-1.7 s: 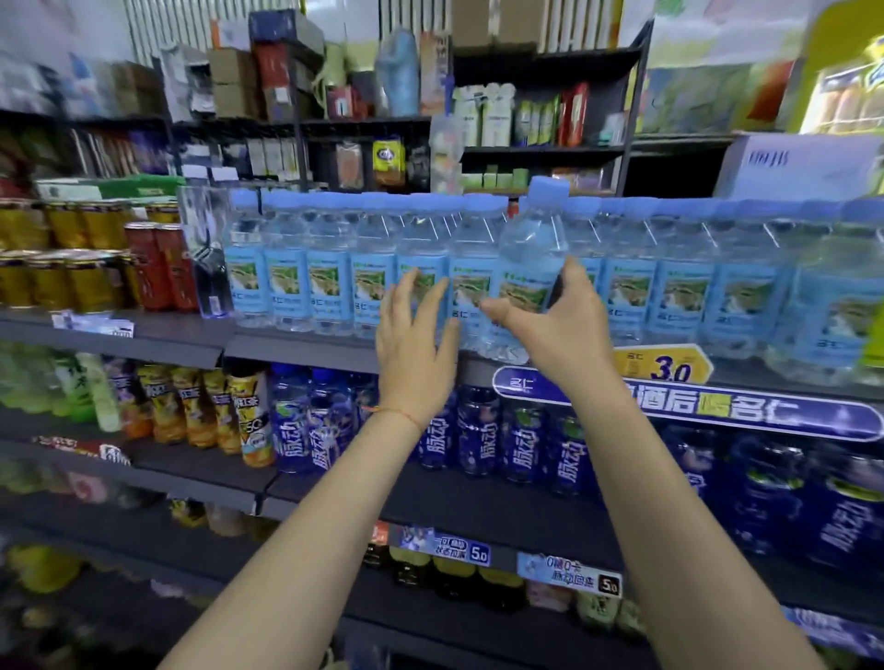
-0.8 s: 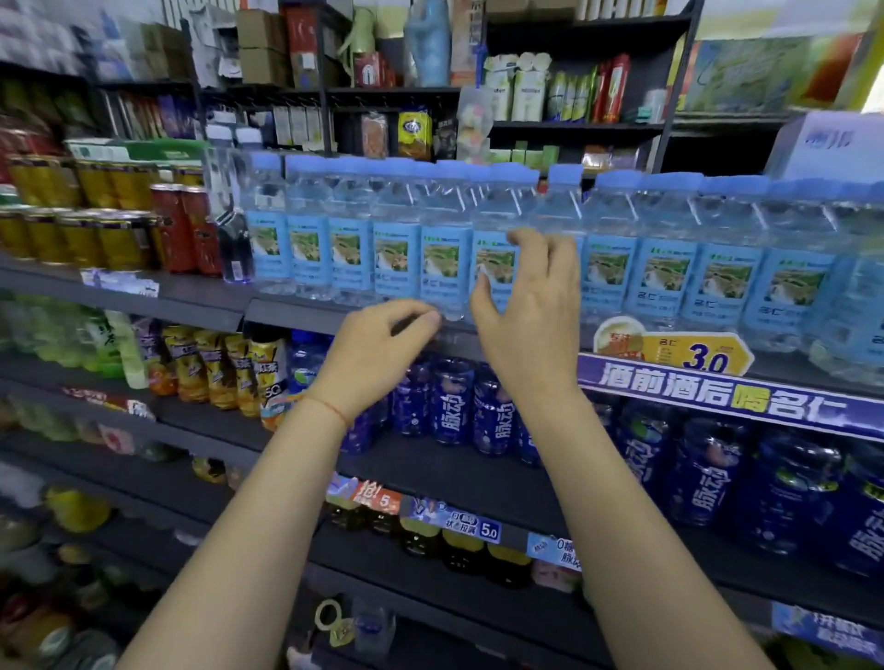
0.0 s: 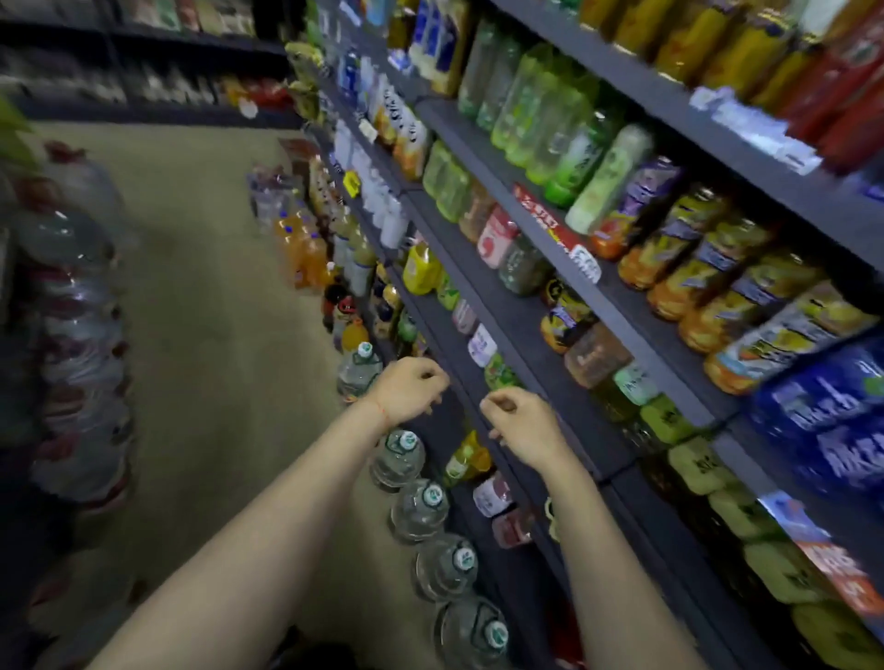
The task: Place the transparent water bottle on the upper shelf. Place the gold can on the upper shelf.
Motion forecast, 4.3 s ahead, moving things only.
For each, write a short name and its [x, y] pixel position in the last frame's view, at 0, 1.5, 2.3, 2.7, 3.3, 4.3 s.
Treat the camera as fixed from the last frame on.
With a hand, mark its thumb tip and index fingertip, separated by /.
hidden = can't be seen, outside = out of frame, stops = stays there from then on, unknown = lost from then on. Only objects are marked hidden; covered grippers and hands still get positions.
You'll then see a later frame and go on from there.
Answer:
gold can: hidden [376, 232] [357, 185] [424, 66] outside outside
left hand: [442, 375]/[446, 390] [370, 248]/[373, 256] [350, 189]/[358, 200] [418, 70]/[453, 98] [707, 20]/[720, 20] outside
right hand: [483, 402]/[482, 410] [401, 253]/[407, 233] [359, 182]/[369, 194] [414, 92]/[444, 80] outside outside

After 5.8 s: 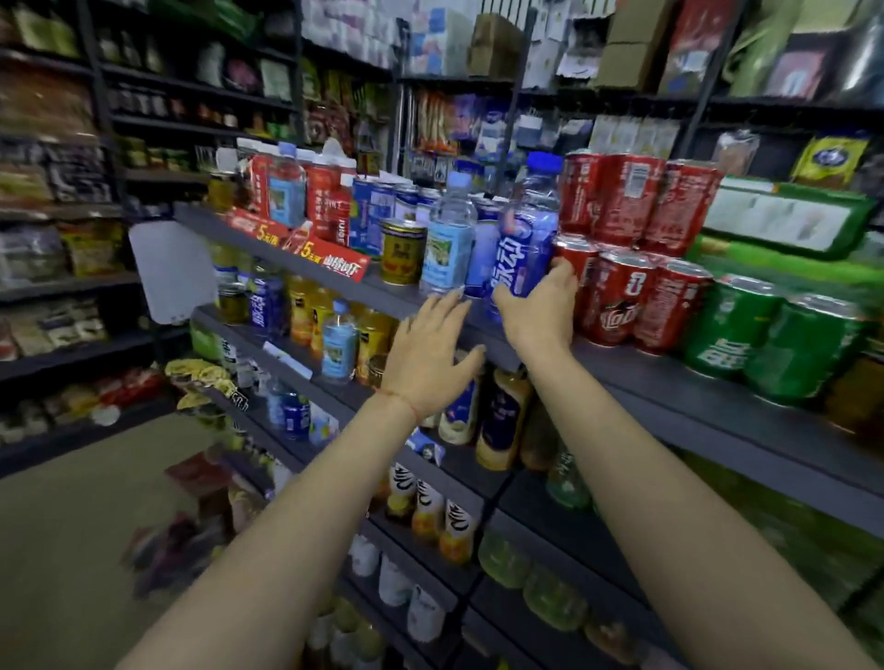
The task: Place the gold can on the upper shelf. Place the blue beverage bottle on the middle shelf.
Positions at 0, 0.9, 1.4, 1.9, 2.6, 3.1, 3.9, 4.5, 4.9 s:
blue beverage bottle: [526, 235] [514, 234] [688, 418] outside outside hidden hidden hidden hidden
left hand: [481, 342]/[466, 296] [493, 361]/[464, 310] [595, 395]/[628, 392] outside outside unknown
right hand: [497, 286]/[544, 267] [479, 270]/[544, 268] [647, 479]/[665, 447] outside outside unknown

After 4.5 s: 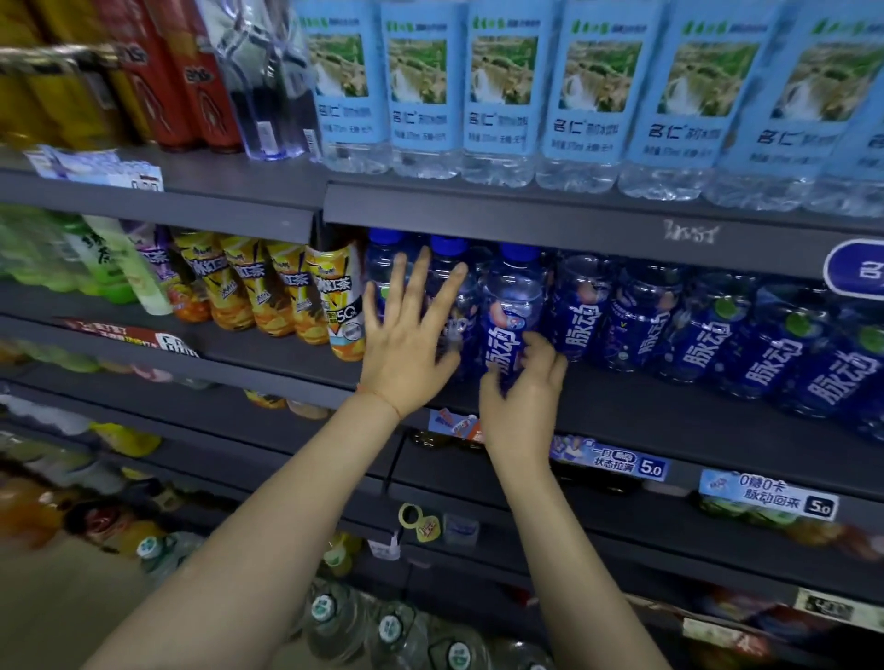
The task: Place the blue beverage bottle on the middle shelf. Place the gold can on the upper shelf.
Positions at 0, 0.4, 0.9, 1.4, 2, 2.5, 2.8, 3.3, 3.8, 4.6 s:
blue beverage bottle: [510, 315] [415, 339] hidden hidden hidden hidden hidden hidden hidden hidden
left hand: [454, 343]/[455, 267] [182, 421]/[202, 411] outside outside outside outside outside outside outside outside
right hand: [493, 369]/[520, 334] [222, 405]/[211, 412] outside outside outside outside outside outside outside outside

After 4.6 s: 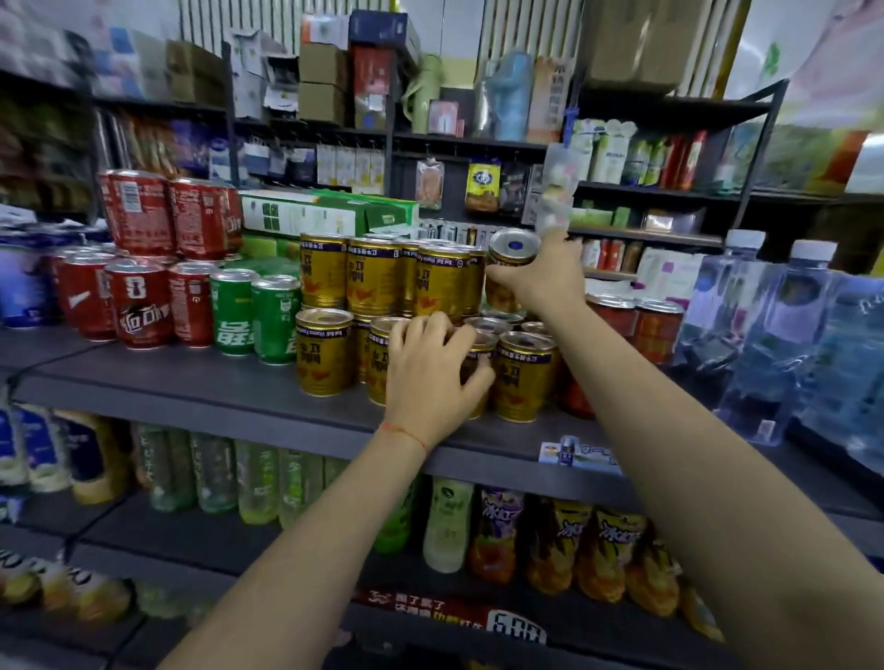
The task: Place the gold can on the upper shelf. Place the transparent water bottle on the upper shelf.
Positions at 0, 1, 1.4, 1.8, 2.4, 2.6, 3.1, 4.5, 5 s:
left hand: [479, 356]/[464, 352] [478, 357]/[462, 357] [436, 354]/[429, 334] [201, 538]/[191, 553] outside outside outside outside/[505, 605] [869, 505]/outside
right hand: [488, 263]/[535, 242] [515, 278]/[518, 241] [470, 320]/[467, 317] [241, 514]/[237, 531] outside outside outside outside outside

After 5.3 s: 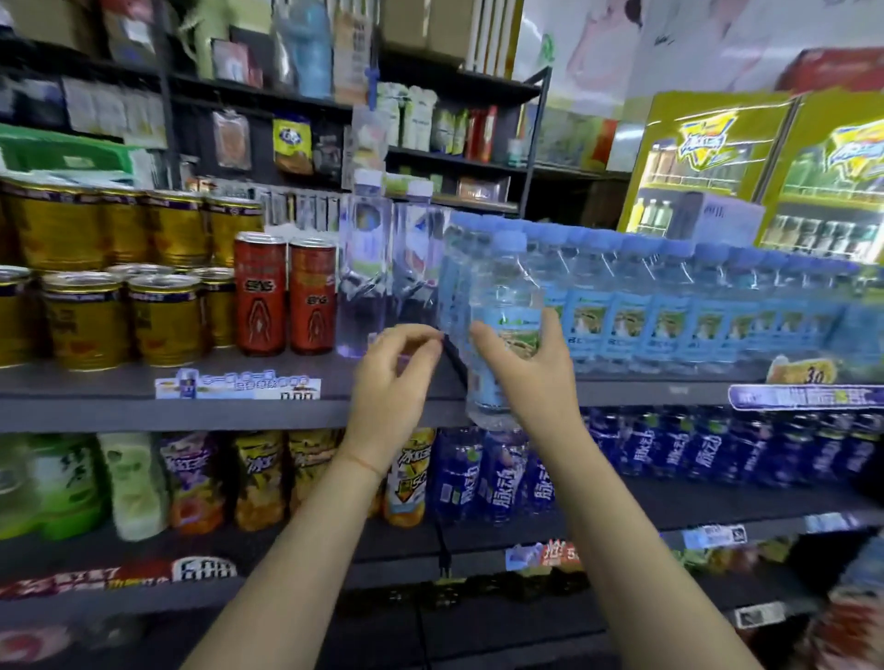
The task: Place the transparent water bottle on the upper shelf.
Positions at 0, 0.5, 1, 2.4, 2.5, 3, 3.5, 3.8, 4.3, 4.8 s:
clear water bottle with light blue label: [503, 332] [683, 318] [849, 299] [776, 312] stops
left hand: [432, 339]/[445, 335] [616, 329]/[616, 273] [754, 337]/[766, 292] [764, 369]/[752, 341] [760, 386]/[744, 381] [581, 634]/[591, 640] outside outside outside outside
right hand: [478, 323]/[539, 290] [670, 316]/[704, 288] [840, 303]/[836, 281] [810, 339]/[811, 319] [808, 367]/[799, 361] [630, 584]/[635, 599] outside outside outside outside

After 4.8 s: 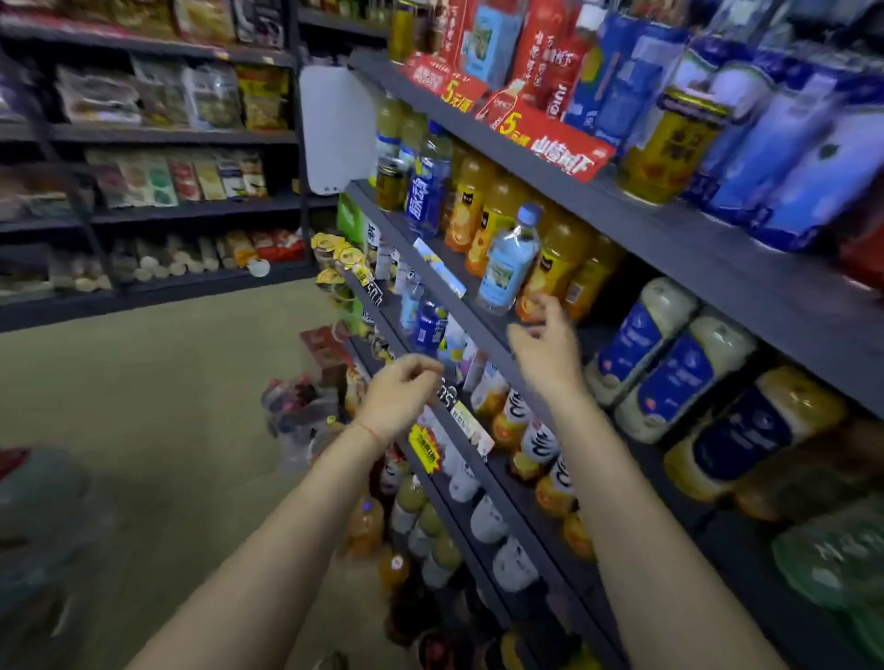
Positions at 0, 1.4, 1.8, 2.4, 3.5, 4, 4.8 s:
clear water bottle with light blue label: [508, 263] [722, 631] outside hidden hidden hidden hidden
left hand: [431, 373]/[444, 372] [719, 556]/[753, 591] outside unknown
right hand: [511, 324]/[523, 295] [779, 645]/[743, 662] outside unknown

